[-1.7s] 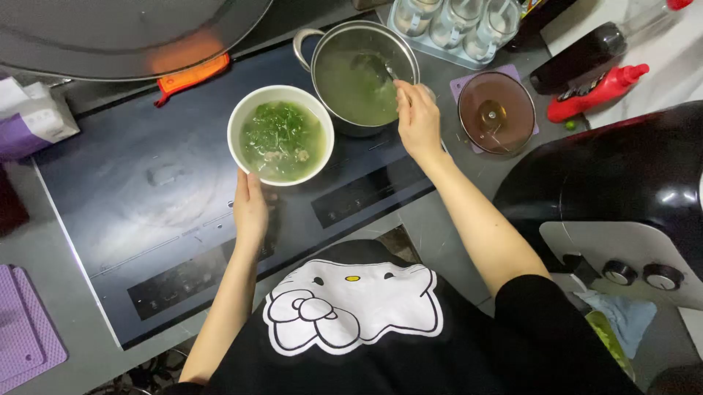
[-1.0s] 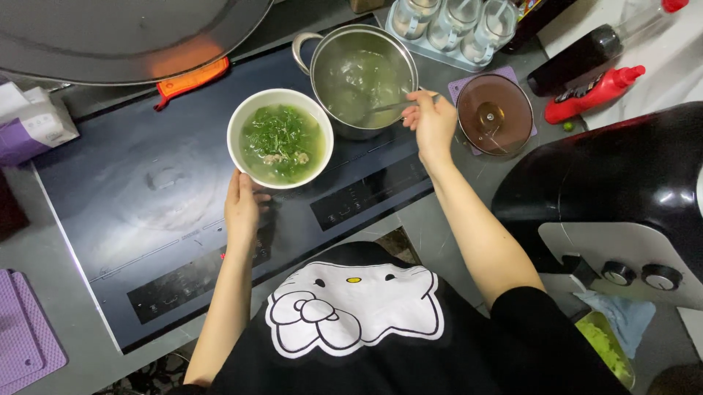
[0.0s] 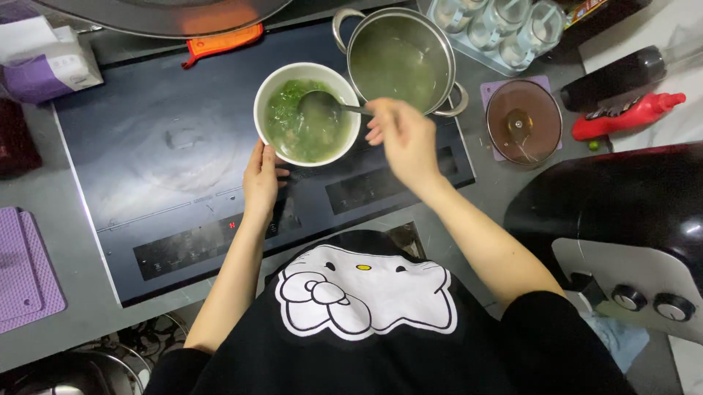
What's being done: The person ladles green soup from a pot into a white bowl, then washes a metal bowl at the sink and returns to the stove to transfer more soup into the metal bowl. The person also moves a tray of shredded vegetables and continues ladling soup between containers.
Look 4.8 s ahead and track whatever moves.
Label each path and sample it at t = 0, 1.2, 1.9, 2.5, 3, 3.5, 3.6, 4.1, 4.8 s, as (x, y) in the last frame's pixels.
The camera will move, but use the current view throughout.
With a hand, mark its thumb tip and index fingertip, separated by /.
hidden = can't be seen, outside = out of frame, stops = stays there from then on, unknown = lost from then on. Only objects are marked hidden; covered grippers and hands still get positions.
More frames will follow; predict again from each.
metal soup ladle: (341, 108) (413, 81) (418, 80) (343, 106) (347, 99) (429, 71) (430, 79) (408, 98) (408, 63)
right hand: (380, 110)/(371, 107) (433, 80)/(424, 80) (482, 59)/(468, 62) (406, 77)/(392, 83) (409, 127)/(397, 115) (444, 88)/(440, 80) (446, 88)/(442, 84) (449, 79)/(436, 84) (491, 27)/(474, 36)

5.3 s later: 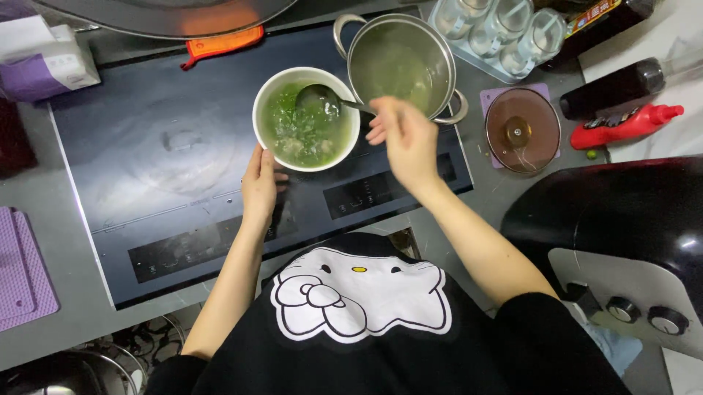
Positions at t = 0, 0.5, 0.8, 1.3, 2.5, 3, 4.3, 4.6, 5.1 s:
metal soup ladle: (342, 103) (400, 61) (429, 86) (402, 98) (341, 112) (385, 70) (419, 89) (411, 73) (343, 106)
right hand: (390, 106)/(378, 106) (465, 93)/(450, 82) (436, 81)/(433, 72) (441, 85)/(430, 86) (395, 100)/(382, 104) (457, 98)/(442, 90) (487, 71)/(472, 74) (496, 42)/(479, 47) (389, 112)/(378, 109)

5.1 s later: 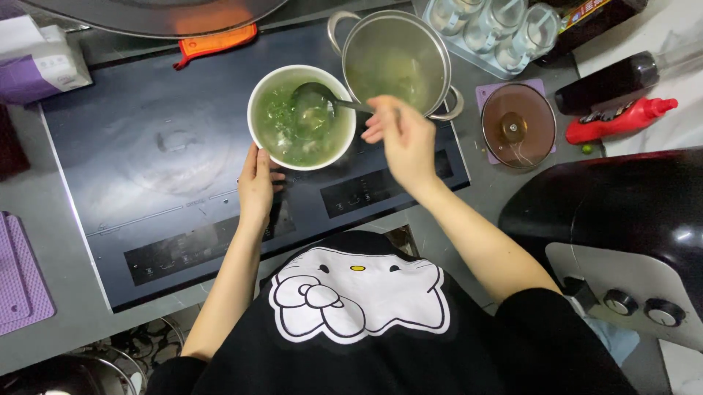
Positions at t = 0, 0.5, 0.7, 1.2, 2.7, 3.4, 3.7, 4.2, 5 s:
metal soup ladle: (338, 103) (394, 57) (427, 68) (402, 99) (329, 95) (319, 121) (324, 116) (342, 117) (429, 76)
left hand: (263, 150)/(259, 138) (263, 151)/(258, 137) (263, 150)/(258, 135) (264, 149)/(258, 137) (249, 154)/(244, 145) (218, 148)/(210, 139) stops
right hand: (384, 108)/(373, 106) (463, 84)/(449, 77) (455, 77)/(449, 71) (440, 92)/(430, 95) (369, 137)/(359, 124) (349, 178)/(337, 164) (357, 174)/(349, 159) (375, 184)/(364, 168) (436, 97)/(434, 87)

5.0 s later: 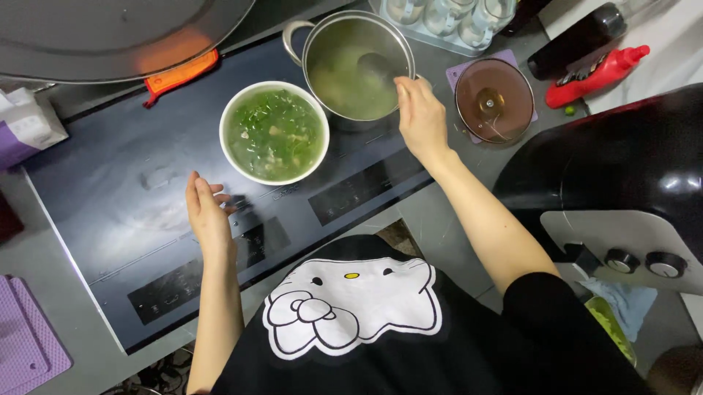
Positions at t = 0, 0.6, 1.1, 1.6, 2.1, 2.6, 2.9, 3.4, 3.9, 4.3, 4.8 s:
metal soup ladle: (386, 72) (366, 104) (377, 74) (326, 97) (286, 109) (370, 81) (369, 107) (369, 107) hidden hidden hidden
left hand: (200, 181)/(195, 173) (203, 177)/(198, 169) (202, 178)/(198, 170) (200, 179)/(198, 172) (189, 188)/(187, 180) (192, 190)/(189, 181) (210, 192)/(207, 177) (453, 246)/(461, 231) outside outside outside
right hand: (400, 90)/(397, 81) (415, 79)/(405, 83) (444, 36)/(429, 42) (395, 42)/(383, 53) (343, 141)/(331, 130) (423, 111)/(411, 102) (372, 140)/(381, 109) (500, 316)/(509, 299) outside outside outside

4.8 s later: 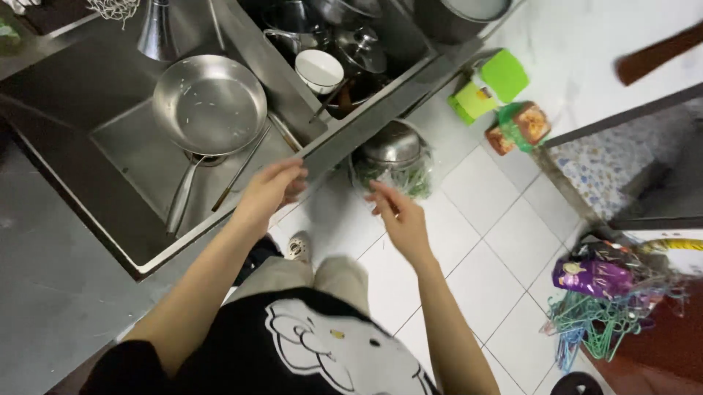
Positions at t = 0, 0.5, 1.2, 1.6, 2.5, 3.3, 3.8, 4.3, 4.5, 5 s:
stainless steel mixing bowl: hidden (358, 71) (350, 99) (347, 91) (345, 53) (349, 44) (395, 21) outside outside (263, 78)
small white ceramic bowl: (319, 71) (319, 71) (319, 71) (319, 71) (319, 71) (291, 41) (266, 61) (215, 116) (225, 125) (202, 91)
left hand: (293, 170)/(300, 162) (289, 82)/(294, 84) (275, 86)/(277, 88) (281, 86)/(281, 88) (281, 89)/(279, 90) (290, 53)/(277, 62) (248, 72)/(246, 84) (217, 130)/(216, 133) (228, 134)/(227, 140) (225, 116)/(225, 115)
right hand: (377, 200)/(369, 183) (382, 60)/(378, 53) (351, 104)/(353, 98) (352, 96)/(354, 92) (335, 19)/(335, 20) (325, 22)/(321, 20) outside (404, 40)/(400, 28) (395, 52)/(390, 41) (314, 102)/(306, 96)

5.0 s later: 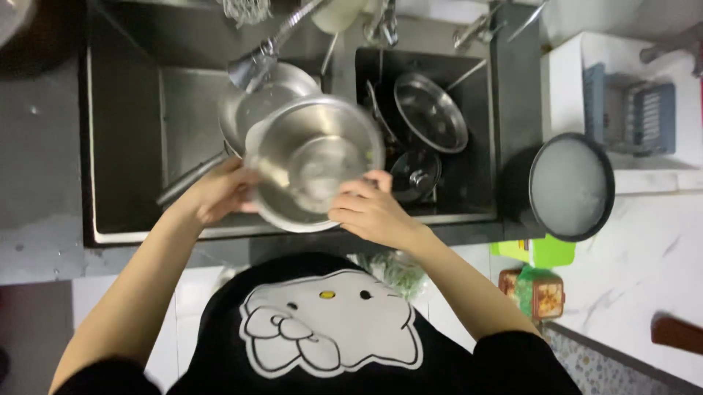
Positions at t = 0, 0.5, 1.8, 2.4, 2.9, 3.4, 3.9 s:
stainless steel mixing bowl: (315, 162) (214, 118) (246, 105) (249, 148) (288, 150) (270, 122) (253, 133)
left hand: (258, 172)/(263, 163) (184, 160)/(174, 155) (210, 136)/(204, 131) (209, 159)/(207, 153) (230, 167)/(232, 155) (221, 145)/(218, 139) (225, 165)/(230, 164)
right hand: (340, 222)/(334, 217) (352, 42)/(366, 20) (274, 121)/(284, 102) (271, 101)/(279, 83) (267, 117)/(266, 125) (241, 147)/(246, 131) (283, 122)/(293, 120)

